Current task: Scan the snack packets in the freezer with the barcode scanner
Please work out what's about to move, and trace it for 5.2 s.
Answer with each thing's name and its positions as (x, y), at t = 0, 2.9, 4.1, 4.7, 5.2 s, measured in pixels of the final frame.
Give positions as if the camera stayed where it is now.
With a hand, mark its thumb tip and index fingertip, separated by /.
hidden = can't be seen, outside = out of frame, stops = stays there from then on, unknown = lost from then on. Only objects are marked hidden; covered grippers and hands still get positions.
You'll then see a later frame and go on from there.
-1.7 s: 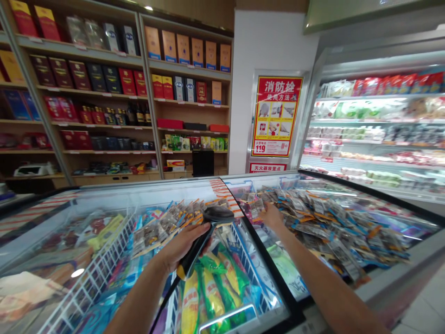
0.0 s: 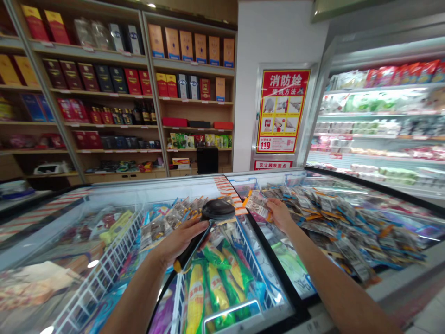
black and yellow barcode scanner: (207, 224) (202, 219) (213, 222) (214, 224) (183, 215)
clear snack packet with orange edges: hidden hidden (261, 202) (264, 200) (245, 200)
left hand: (210, 224)/(209, 235) (205, 214)/(206, 230) (215, 220)/(218, 231) (215, 222)/(217, 232) (188, 208)/(191, 222)

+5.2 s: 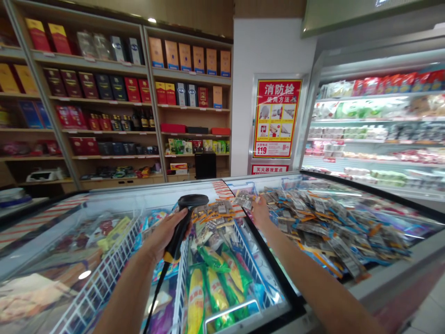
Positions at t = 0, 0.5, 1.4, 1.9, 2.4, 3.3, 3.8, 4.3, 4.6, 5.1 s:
black and yellow barcode scanner: (185, 218) (191, 217) (213, 227) (212, 226) (212, 226) (202, 223) (194, 220) (204, 219) (212, 223) (229, 222)
clear snack packet with orange edges: (243, 204) (226, 204) hidden hidden hidden hidden hidden hidden hidden hidden
clear snack packet with orange edges: hidden hidden hidden (268, 218) (262, 207) (259, 209) (232, 210) hidden hidden hidden
left hand: (190, 211)/(192, 224) (195, 212)/(196, 227) (216, 223)/(216, 235) (216, 222)/(218, 238) (217, 223)/(217, 237) (208, 219)/(207, 231) (200, 213)/(200, 225) (210, 214)/(210, 227) (218, 218)/(219, 232) (235, 219)/(235, 232)

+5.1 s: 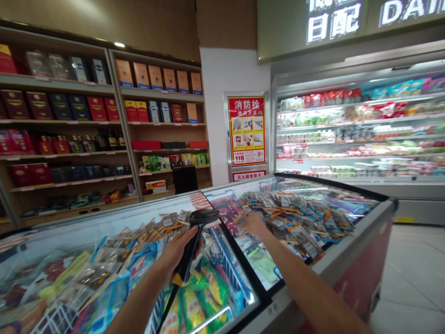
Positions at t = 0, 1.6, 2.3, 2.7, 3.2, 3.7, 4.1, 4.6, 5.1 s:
black and yellow barcode scanner: (195, 232) (171, 229) (151, 238) (162, 234) (199, 233) stops
clear snack packet with orange edges: (242, 219) (214, 215) (200, 227) hidden hidden hidden hidden hidden hidden
left hand: (200, 227)/(202, 241) (175, 224)/(179, 236) (158, 226)/(158, 241) (170, 223)/(170, 237) (204, 226)/(204, 239) (205, 231)/(207, 244) (205, 231)/(207, 247) (202, 231)/(205, 244) (199, 230)/(205, 240)
right hand: (242, 228)/(244, 225) (215, 219)/(215, 208) (201, 225)/(206, 221) (234, 211)/(236, 204) (266, 211)/(268, 206) (247, 211)/(245, 209) (244, 215)/(243, 212) stops

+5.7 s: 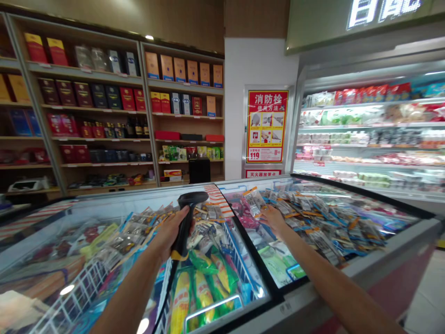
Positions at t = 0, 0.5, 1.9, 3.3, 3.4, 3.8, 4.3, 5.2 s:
black and yellow barcode scanner: (187, 213) (133, 230) (202, 224) (194, 227) (195, 227) (202, 231) (176, 223) (96, 249)
clear snack packet with orange edges: (254, 202) (213, 209) hidden hidden hidden hidden hidden hidden
clear snack packet with orange edges: hidden hidden hidden (246, 206) (248, 206) (250, 208) (242, 209) (179, 225)
left hand: (190, 208)/(194, 218) (138, 222)/(143, 233) (206, 217)/(207, 234) (198, 221)/(199, 235) (199, 223)/(201, 237) (205, 228)/(206, 244) (181, 218)/(184, 232) (106, 238)/(109, 256)
right hand: (259, 210)/(259, 208) (216, 213)/(216, 208) (278, 213)/(286, 210) (250, 203)/(248, 200) (252, 203)/(250, 199) (254, 202)/(251, 199) (246, 203)/(243, 200) (188, 217)/(183, 214)

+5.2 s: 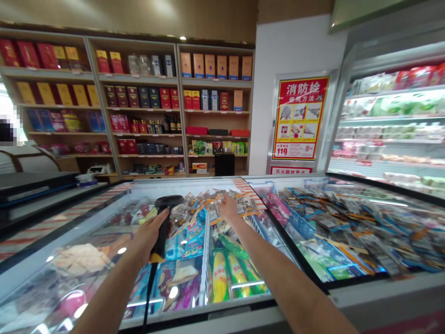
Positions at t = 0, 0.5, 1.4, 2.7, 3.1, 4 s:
black and yellow barcode scanner: (165, 217) (213, 209) (241, 212) (231, 199) (201, 201) (227, 205)
clear snack packet with blue edges: hidden hidden hidden (275, 200) (239, 203) hidden
left hand: (171, 210)/(172, 225) (219, 204)/(219, 218) (246, 209)/(246, 224) (235, 195)/(237, 207) (205, 196)/(208, 209) (232, 201)/(232, 213)
right hand: (223, 204)/(219, 200) (283, 196)/(281, 190) unknown

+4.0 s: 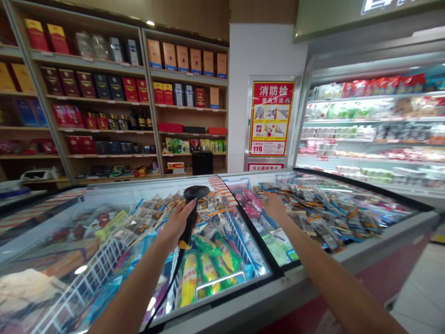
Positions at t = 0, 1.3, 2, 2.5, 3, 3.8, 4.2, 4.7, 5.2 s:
black and yellow barcode scanner: (191, 206) (219, 205) (211, 202) (209, 201) (162, 205) (171, 207) (205, 205) stops
clear snack packet with orange edges: hidden (284, 220) (248, 194) (250, 195) (227, 198) hidden hidden hidden hidden
clear snack packet with orange edges: hidden hidden hidden hidden hidden hidden hidden (261, 209) (251, 200)
left hand: (196, 201)/(198, 214) (224, 202)/(225, 214) (214, 197)/(215, 209) (213, 198)/(216, 210) (170, 200)/(171, 214) (179, 202)/(179, 216) (211, 200)/(211, 214) stops

